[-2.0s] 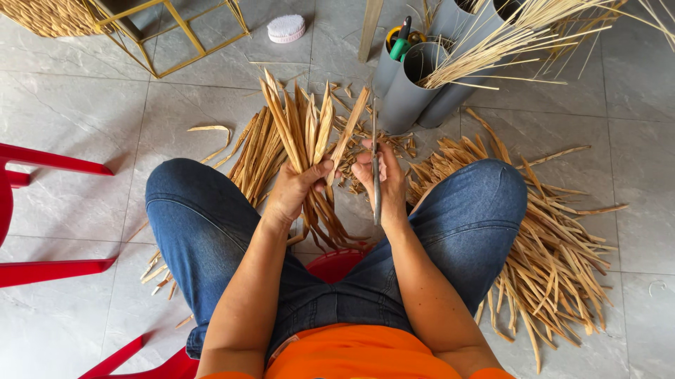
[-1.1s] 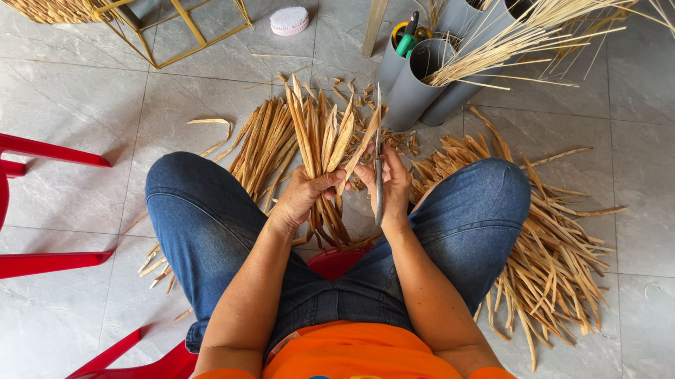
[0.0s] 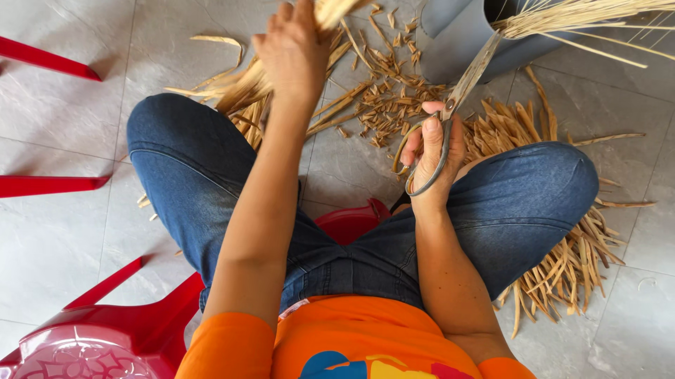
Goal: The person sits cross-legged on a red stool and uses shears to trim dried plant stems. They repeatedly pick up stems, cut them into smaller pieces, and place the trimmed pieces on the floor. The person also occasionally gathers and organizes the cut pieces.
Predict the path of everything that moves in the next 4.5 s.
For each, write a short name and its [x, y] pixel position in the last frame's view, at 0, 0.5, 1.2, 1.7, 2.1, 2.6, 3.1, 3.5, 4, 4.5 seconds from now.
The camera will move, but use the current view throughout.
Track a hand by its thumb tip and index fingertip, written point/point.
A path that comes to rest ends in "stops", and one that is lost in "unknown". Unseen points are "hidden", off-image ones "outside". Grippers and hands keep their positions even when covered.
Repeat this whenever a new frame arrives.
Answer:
metal shears: [445, 116] [449, 108] [447, 114] [436, 118] [427, 115] [430, 120] [431, 119] [437, 126] [444, 118] [446, 88]
thick bunch of dried stems: [287, 51] [315, 129] [326, 84] [350, 100] [356, 113] [360, 121] [360, 122] [355, 121] [358, 125] [355, 96]
left hand: [314, 34]/[306, 23] [317, 123]/[311, 119] [341, 90]/[326, 83] [370, 102]/[369, 99] [374, 125]/[374, 120] [380, 136]/[378, 128] [379, 138]/[377, 128] [377, 137]/[373, 130] [376, 137]/[373, 125] [375, 113]/[369, 99]
right hand: [435, 119]/[427, 108] [439, 113]/[430, 104] [436, 113]/[428, 105] [415, 121]/[421, 102] [402, 122]/[414, 99] [406, 122]/[418, 99] [405, 122]/[411, 110] [412, 128]/[421, 103] [418, 124]/[427, 100] [423, 95]/[425, 84]

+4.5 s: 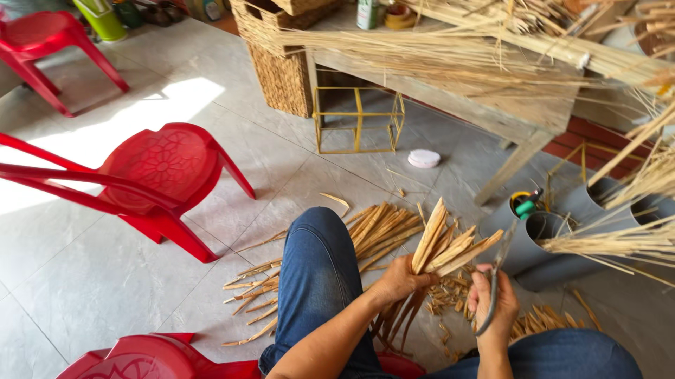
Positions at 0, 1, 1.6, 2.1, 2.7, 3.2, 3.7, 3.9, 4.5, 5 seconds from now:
metal shears: [495, 276] [464, 282] [454, 290] [449, 298] [535, 329] outside outside outside outside [663, 370]
thick bunch of dried stems: [424, 263] [421, 278] [417, 280] [424, 293] [491, 304] outside outside outside hidden hidden
left hand: [437, 279]/[434, 269] [435, 289]/[435, 286] [429, 296]/[428, 289] [425, 314]/[429, 288] [440, 314]/[452, 278] [406, 278]/[410, 255] [421, 267]/[424, 255] [424, 260]/[427, 249] [390, 226]/[390, 221] [374, 270]/[372, 264]
right hand: [477, 276]/[479, 269] [443, 283]/[454, 268] [435, 291]/[448, 270] [421, 302]/[441, 272] [506, 305]/[525, 289] unknown

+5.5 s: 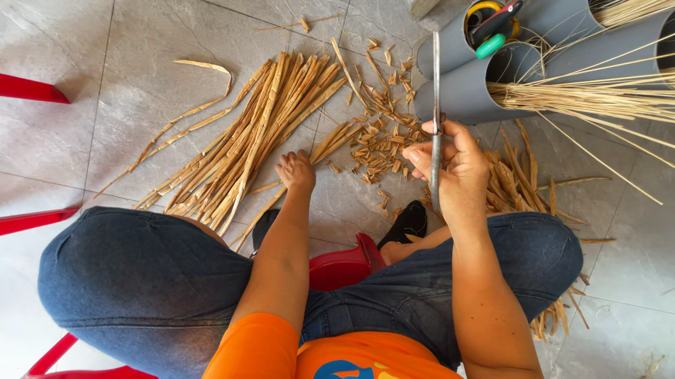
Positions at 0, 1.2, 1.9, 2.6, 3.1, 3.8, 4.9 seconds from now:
metal shears: [436, 132] [444, 190] [428, 185] [458, 186] [476, 179] [429, 189] [440, 185]
thin bunch of dried stems: [304, 166] [371, 197] [377, 203] [385, 203] [397, 213] [379, 203] [342, 201]
left hand: [305, 159]/[300, 151] [381, 187]/[378, 175] [377, 201]/[377, 187] [383, 206]/[391, 181] [396, 205]/[403, 187] [383, 196]/[388, 180] [358, 171]/[317, 129]
right hand: [411, 153]/[426, 126] [422, 187]/[432, 148] [408, 189]/[416, 165] [421, 195]/[444, 168] [429, 190]/[447, 173] [406, 202]/[413, 164] [418, 194]/[407, 182]

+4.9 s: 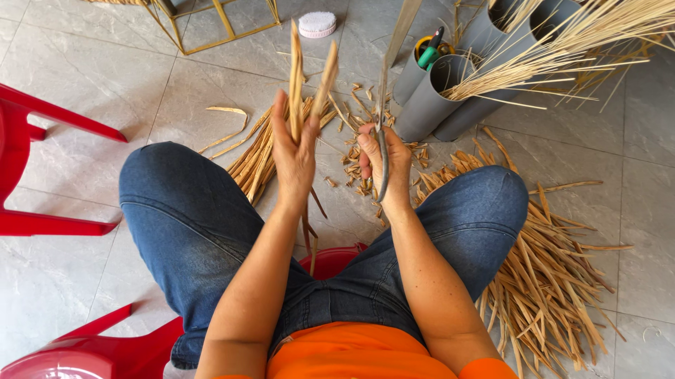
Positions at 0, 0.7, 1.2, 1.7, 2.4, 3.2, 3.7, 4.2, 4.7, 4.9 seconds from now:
metal shears: [381, 128] [387, 129] [382, 125] [400, 127] [429, 126] [416, 131] [410, 133] stops
thin bunch of dried stems: [302, 137] [259, 146] [274, 161] [333, 113] [360, 159] [349, 161] [347, 156] [353, 161] [335, 143] [295, 116]
left hand: [312, 115]/[281, 88] [265, 136]/[263, 135] [275, 148]/[272, 151] [346, 101]/[346, 106] [361, 179]/[360, 172] [363, 169]/[364, 160] [357, 164]/[359, 155] [367, 174]/[365, 169] [346, 154]/[343, 148] [311, 110]/[310, 112]
right hand: [363, 135]/[358, 133] [371, 136]/[368, 133] [366, 128]/[363, 126] [383, 129]/[385, 121] [406, 133]/[412, 121] [392, 139]/[397, 129] [390, 138]/[392, 126] [381, 140]/[382, 136] [386, 143]/[385, 138] [392, 141]/[388, 138]

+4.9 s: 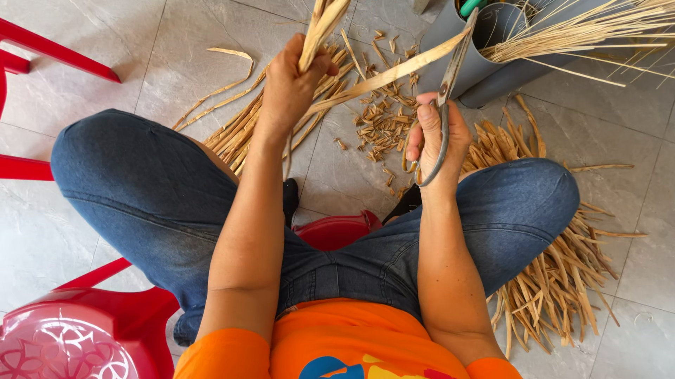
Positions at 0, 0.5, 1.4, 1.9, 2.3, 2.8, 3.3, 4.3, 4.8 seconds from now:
metal shears: [442, 103] [427, 99] [455, 93] [432, 96] [402, 130] [408, 108] [435, 110] [438, 109] [413, 116]
thin bunch of dried stems: [310, 65] [381, 86] [289, 58] [299, 122] [309, 127] [341, 74] [358, 90] [372, 122] [355, 116]
left hand: [330, 59]/[328, 62] [394, 97]/[403, 85] [302, 37]/[297, 50] [316, 108]/[307, 110] [327, 120]/[309, 121] [356, 69]/[353, 72] [371, 104]/[373, 93] [382, 135]/[379, 128] [372, 116]/[372, 111]
right hand: [424, 107]/[419, 102] [403, 105]/[406, 97] [442, 95]/[435, 94] [417, 101]/[411, 95] [391, 111]/[395, 103] [395, 104]/[393, 100] [413, 114]/[429, 93] [401, 116]/[421, 94] [387, 124]/[400, 98]

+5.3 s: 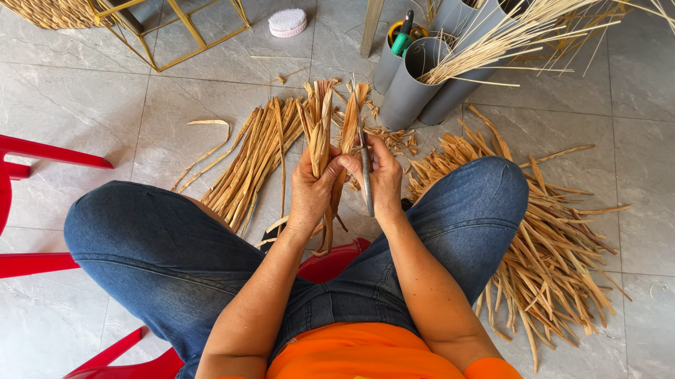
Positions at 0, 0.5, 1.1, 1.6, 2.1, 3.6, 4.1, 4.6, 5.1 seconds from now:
metal shears: [364, 149] [375, 142] [356, 156] [359, 156] [361, 155] [401, 137] [405, 136] [405, 137] [372, 148]
thin bunch of dried stems: [327, 158] [323, 158] [320, 155] [320, 161] [315, 160] [327, 179] [337, 183] [323, 177] [316, 173]
left hand: [342, 159]/[339, 152] [339, 158]/[337, 150] [334, 158]/[333, 141] [324, 152]/[332, 139] [323, 152]/[326, 145] [331, 168]/[349, 186] [351, 207]/[357, 192] [339, 173]/[348, 165] [329, 163]/[334, 153]
right hand: [341, 156]/[354, 139] [353, 149]/[359, 139] [334, 166]/[346, 145] [338, 164]/[348, 147] [339, 161]/[348, 144] [364, 156]/[376, 130] [369, 153]/[380, 128] [366, 155]/[384, 131] [346, 159]/[355, 139]

